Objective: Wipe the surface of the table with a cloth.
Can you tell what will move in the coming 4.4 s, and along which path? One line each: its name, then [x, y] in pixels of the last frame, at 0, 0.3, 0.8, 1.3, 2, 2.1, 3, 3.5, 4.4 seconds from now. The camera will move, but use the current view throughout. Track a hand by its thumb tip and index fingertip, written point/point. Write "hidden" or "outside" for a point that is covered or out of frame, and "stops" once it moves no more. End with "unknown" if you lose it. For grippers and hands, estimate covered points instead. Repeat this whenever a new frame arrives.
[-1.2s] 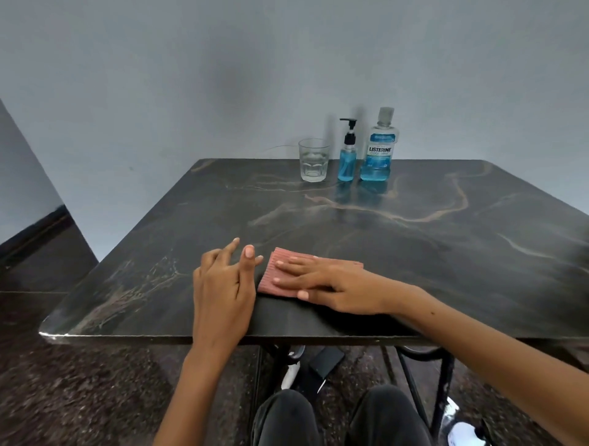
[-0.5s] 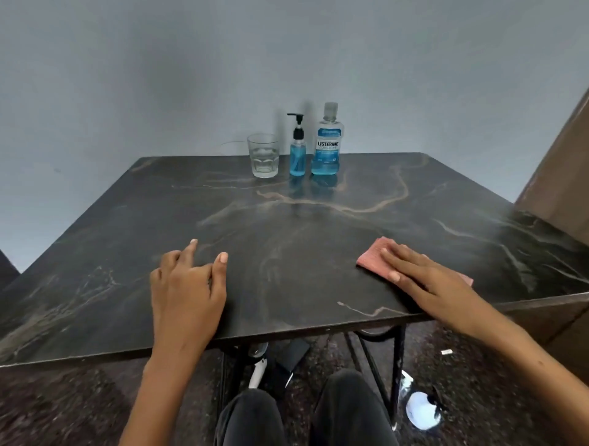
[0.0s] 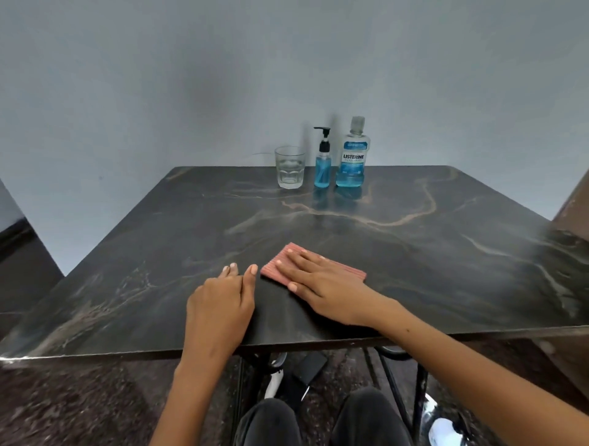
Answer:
folded pink cloth: [310, 268] [322, 246] [424, 263] [291, 278] [380, 219] [361, 215] [330, 211] [280, 181] [249, 184]
left hand: [252, 270]/[239, 279] [250, 269]/[243, 270] [250, 269]/[243, 273] [238, 257]/[241, 276] [328, 222]/[330, 224] [353, 204]/[353, 201] [328, 197]/[342, 193] [261, 176]/[266, 170] [243, 195]/[240, 189]
right hand: [290, 283]/[278, 257] [301, 248]/[298, 229] [401, 256]/[404, 243] [280, 288]/[260, 277] [389, 201]/[374, 200] [371, 197]/[356, 194] [342, 223]/[337, 211] [292, 191]/[303, 185] [258, 194]/[261, 190]

